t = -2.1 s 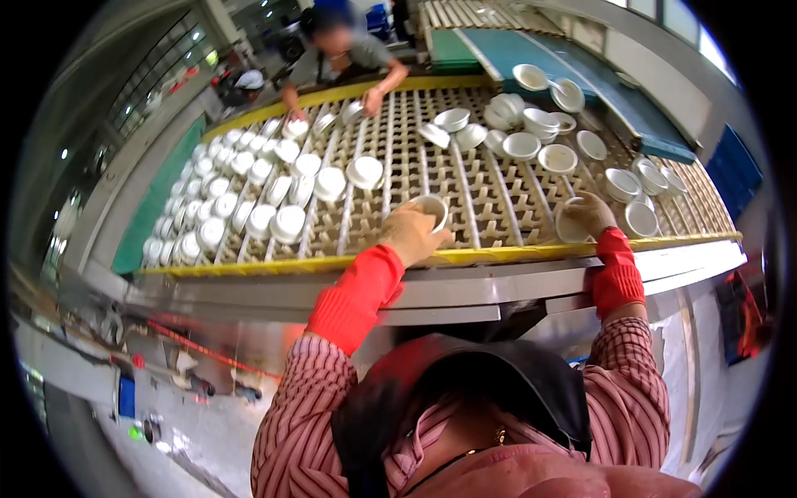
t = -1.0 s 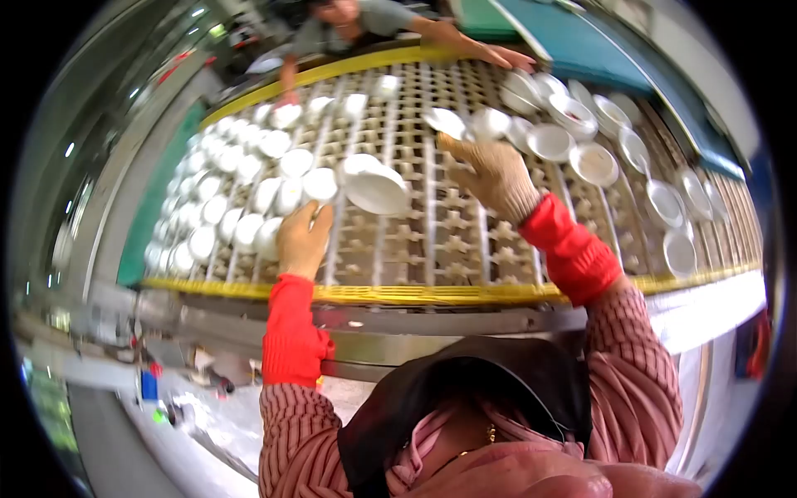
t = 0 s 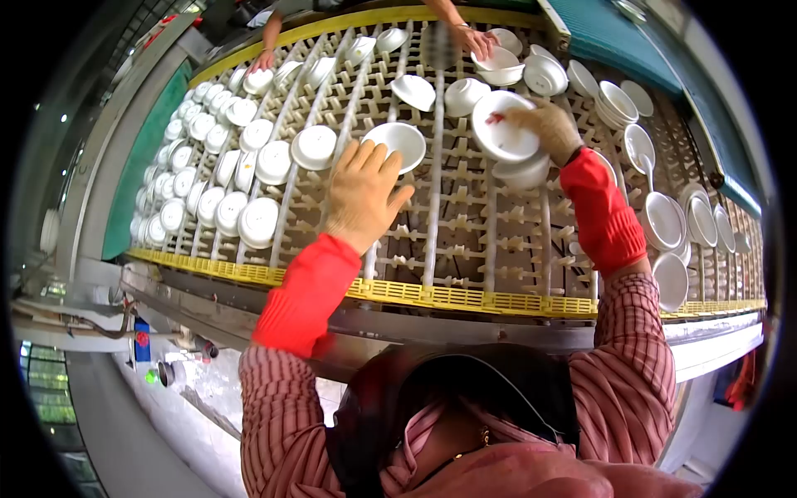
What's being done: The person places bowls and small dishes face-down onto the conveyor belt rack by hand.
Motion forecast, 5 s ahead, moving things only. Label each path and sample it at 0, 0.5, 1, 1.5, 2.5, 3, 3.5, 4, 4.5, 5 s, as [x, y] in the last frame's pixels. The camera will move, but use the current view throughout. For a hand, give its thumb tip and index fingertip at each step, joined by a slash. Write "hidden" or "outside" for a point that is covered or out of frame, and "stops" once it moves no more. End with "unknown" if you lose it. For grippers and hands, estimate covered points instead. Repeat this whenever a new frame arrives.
white bowl: [396, 147] [297, 203] [257, 220] stops
white dish with red scraps: [504, 124] [411, 231] [427, 213] [352, 179] [339, 194] stops
white bowl: hidden hidden hidden [420, 214] [400, 220] [388, 220] stops
white bowl: [521, 168] [459, 268] [459, 268] [459, 268] [459, 268] [492, 259] [464, 202] [466, 202] [448, 196] [452, 203]
white bowl: hidden [412, 169] [294, 206] stops
white bowl: hidden hidden hidden hidden [513, 118] [468, 132] stops
white bowl: hidden hidden hidden hidden hidden [572, 109] [536, 151] [527, 172] stops
left hand: [408, 187]/[395, 160] [280, 166]/[288, 174] [416, 260]/[402, 234] [327, 154]/[327, 161] [406, 177]/[385, 180] [494, 298]/[483, 275] [466, 209]/[457, 187] [499, 221]/[493, 196] [531, 234]/[526, 212] [544, 240]/[540, 219]
right hand: [510, 111]/[510, 108] [402, 166]/[394, 131] [449, 145]/[434, 104] [559, 158]/[569, 158] [524, 96]/[511, 101] [551, 117]/[564, 98] [562, 129]/[544, 127] [607, 150]/[616, 137] [616, 178]/[620, 174] [621, 152]/[630, 136]

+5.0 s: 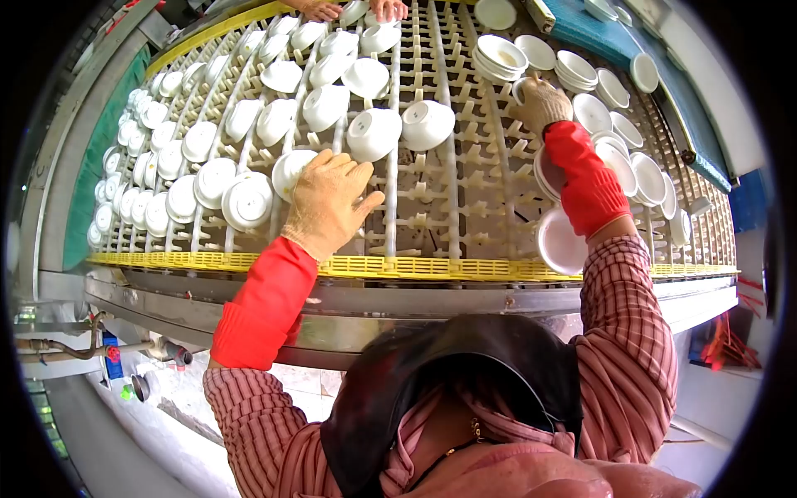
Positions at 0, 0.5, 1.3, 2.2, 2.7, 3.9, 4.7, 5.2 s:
white bowl: [374, 133] [381, 118] [376, 132] stops
white bowl: [526, 91] [447, 62] [424, 83] stops
white bowl: hidden hidden [509, 125] [438, 176] stops
white bowl: hidden hidden hidden [508, 238] [361, 193] [338, 222] [349, 217] [349, 217]
white bowl: hidden hidden hidden hidden [530, 140] [484, 136] stops
white bowl: hidden hidden [599, 249] [599, 249] [599, 249] [599, 249] [577, 226] [517, 183]
left hand: [377, 198]/[367, 176] [424, 157]/[412, 129] [474, 185]/[466, 144] [517, 225]/[509, 215] [472, 183]/[437, 165] [411, 173]/[383, 178] [611, 201]/[585, 206] [605, 209]/[601, 178]
right hand: [509, 103]/[524, 86] [470, 41]/[474, 39] [505, 151]/[527, 139] [527, 163]/[532, 132] [548, 139]/[543, 117] [574, 138]/[578, 119] [571, 114]/[569, 103] [573, 116]/[571, 108]

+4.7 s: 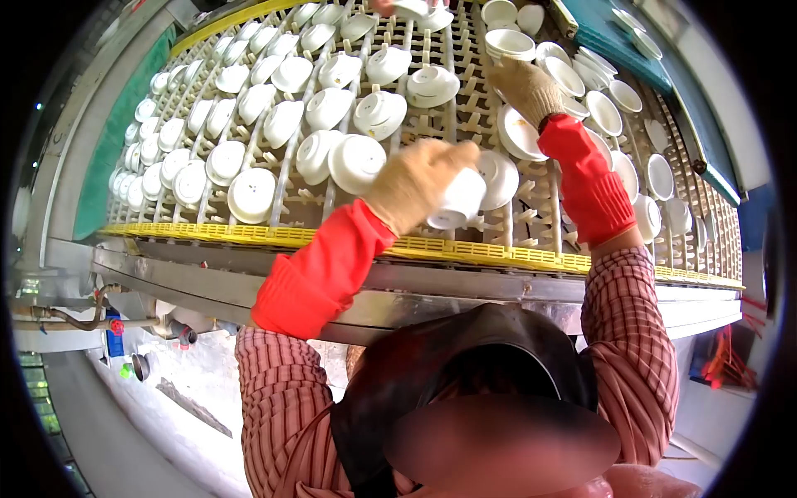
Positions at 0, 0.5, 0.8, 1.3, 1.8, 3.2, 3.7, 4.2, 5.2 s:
white bowl: [455, 197] [411, 158] stops
white bowl: hidden [508, 84] [454, 30] [455, 61] [455, 61] hidden hidden hidden hidden
stained white bowl: [523, 132] [523, 132] [513, 123] [527, 136] [552, 219] [531, 231] [538, 233] [518, 205] [518, 178]
white bowl: hidden hidden hidden hidden hidden [560, 87] [506, 115] [506, 115] hidden
white bowl: hidden hidden hidden hidden [518, 112] [518, 112] [542, 115] [547, 124] [567, 131]
white bowl: hidden hidden hidden [581, 159] [575, 155] [581, 215] stops
left hand: [475, 159]/[466, 173] [496, 176]/[486, 140] [532, 196]/[537, 164] [527, 171]/[514, 155] [561, 238]/[534, 233] [532, 148]/[515, 144] [561, 273]/[535, 238] [561, 188]/[533, 191] [566, 116]/[549, 97]
right hand: [488, 82]/[492, 72] [496, 86]/[499, 79] [464, 19]/[465, 15] [553, 108]/[554, 104] [571, 181]/[572, 153] [567, 84]/[561, 78] [568, 141]/[573, 135] [600, 157]/[599, 132] [637, 169]/[643, 145]

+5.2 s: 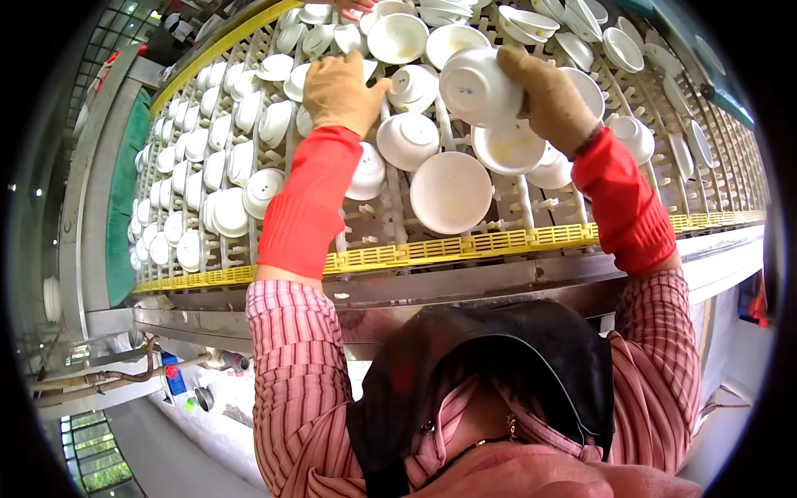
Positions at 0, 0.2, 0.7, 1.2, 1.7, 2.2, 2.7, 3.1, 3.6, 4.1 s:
white bowl: [451, 192] [451, 192] [451, 192] [404, 188] [425, 204] stops
white bowl: [479, 85] [460, 90] [460, 120] stops
stained white bowl: [508, 143] [508, 143] [529, 160] [517, 164] [498, 179] stops
stained white bowl: [456, 45] [456, 45] [456, 45] [456, 45] [454, 53] [489, 99] [465, 69] stops
white bowl: [397, 37] [397, 37] [397, 37] [397, 37] [397, 37] [386, 37] [383, 38] [394, 51] stops
white bowl: [580, 95] [580, 95] [580, 95] [580, 95] [580, 95] [580, 95] [580, 95] [591, 95] [590, 96] [543, 44]
white bowl: hidden hidden hidden hidden hidden [445, 15] [445, 15] [445, 15] [436, 17] [579, 150]
left hand: [389, 76]/[360, 69] [370, 75]/[345, 70] [420, 197]/[411, 151] [402, 152]/[397, 145] [430, 130]/[406, 128] [413, 50]/[394, 57] [395, 37]/[385, 45] [393, 27]/[371, 26] [461, 36]/[438, 33] [606, 128]/[560, 138]
right hand: [508, 90]/[494, 54] [495, 120]/[496, 87] [527, 156]/[529, 137] [530, 168]/[533, 127] [470, 85]/[458, 47] [500, 114]/[510, 113] [518, 36]/[513, 32] [555, 118]/[554, 85] [562, 115]/[555, 83] [550, 24]/[540, 18]

